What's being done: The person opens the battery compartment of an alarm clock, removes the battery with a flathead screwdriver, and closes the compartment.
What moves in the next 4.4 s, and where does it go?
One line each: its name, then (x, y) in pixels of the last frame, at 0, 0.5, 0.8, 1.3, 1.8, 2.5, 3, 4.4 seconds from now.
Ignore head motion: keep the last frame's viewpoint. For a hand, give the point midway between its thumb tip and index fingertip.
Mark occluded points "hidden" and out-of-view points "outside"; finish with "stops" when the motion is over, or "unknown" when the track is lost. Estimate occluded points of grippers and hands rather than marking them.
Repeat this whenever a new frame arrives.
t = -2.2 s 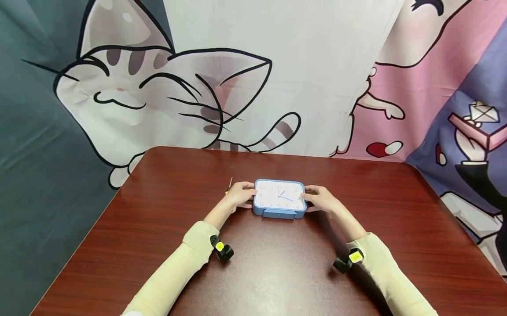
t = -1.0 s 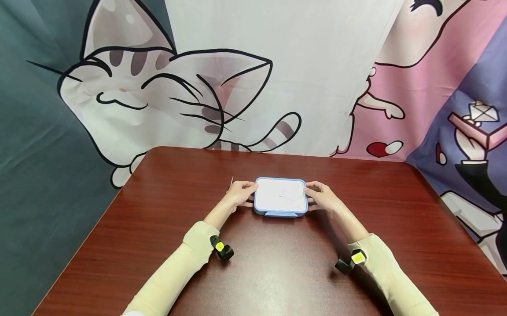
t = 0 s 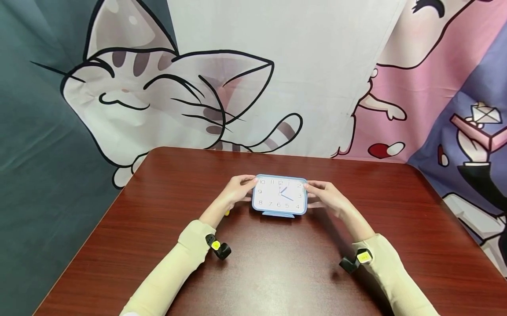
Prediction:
right hand: (304, 185) (305, 184) (306, 184) (307, 188) (306, 192) (304, 190) (309, 195) (309, 189)

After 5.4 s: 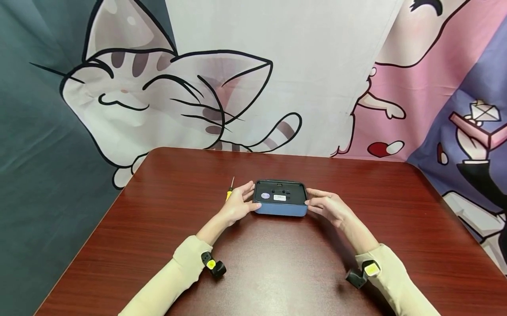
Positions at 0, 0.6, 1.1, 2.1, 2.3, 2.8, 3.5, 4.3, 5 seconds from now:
left hand: (256, 193) (255, 194) (255, 194) (253, 193) (253, 194) (254, 195) (256, 191) (268, 186) (278, 187)

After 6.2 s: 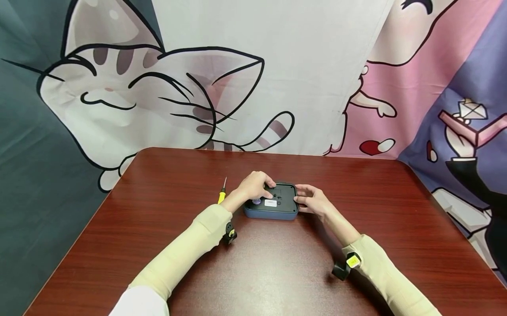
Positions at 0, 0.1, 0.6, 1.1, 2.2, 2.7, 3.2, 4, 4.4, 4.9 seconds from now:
black battery cover: (274, 192) (274, 192) (274, 192) (274, 192) (274, 191) (273, 191) (273, 191) (272, 190) (268, 187) (257, 183)
left hand: (274, 191) (275, 191) (274, 191) (275, 191) (275, 192) (275, 192) (275, 192) (275, 187) (270, 183) (258, 177)

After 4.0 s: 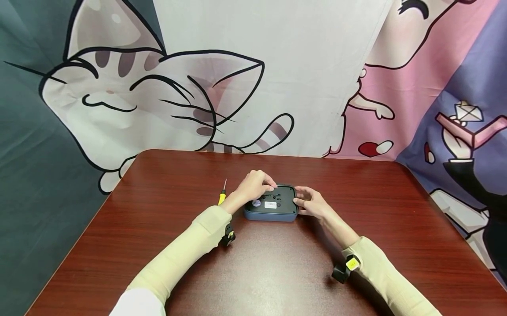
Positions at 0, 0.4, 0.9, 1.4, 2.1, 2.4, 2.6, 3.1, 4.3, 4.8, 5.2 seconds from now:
black battery cover: (272, 191) (268, 189) (257, 184) (240, 181) (224, 181) (217, 183) (213, 182) (209, 189) stops
left hand: (275, 188) (270, 184) (258, 178) (240, 175) (222, 177) (214, 178) (209, 177) (206, 186) (206, 184) (215, 189) (221, 196)

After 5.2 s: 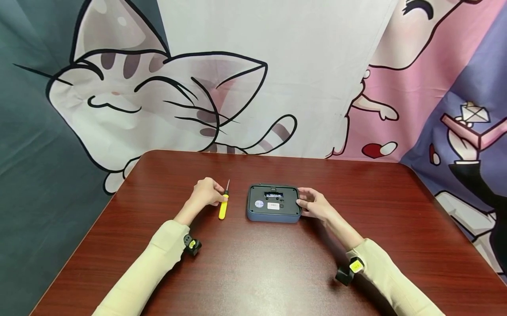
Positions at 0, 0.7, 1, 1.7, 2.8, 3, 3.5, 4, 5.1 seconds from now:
yellow-handled screwdriver: (225, 201) (228, 201) (229, 201) (227, 200) (230, 189) (229, 189) (228, 183) (222, 178) (224, 174)
left hand: (224, 197) (229, 201) (230, 202) (228, 200) (228, 190) (230, 189) (227, 181) (221, 172) (216, 165)

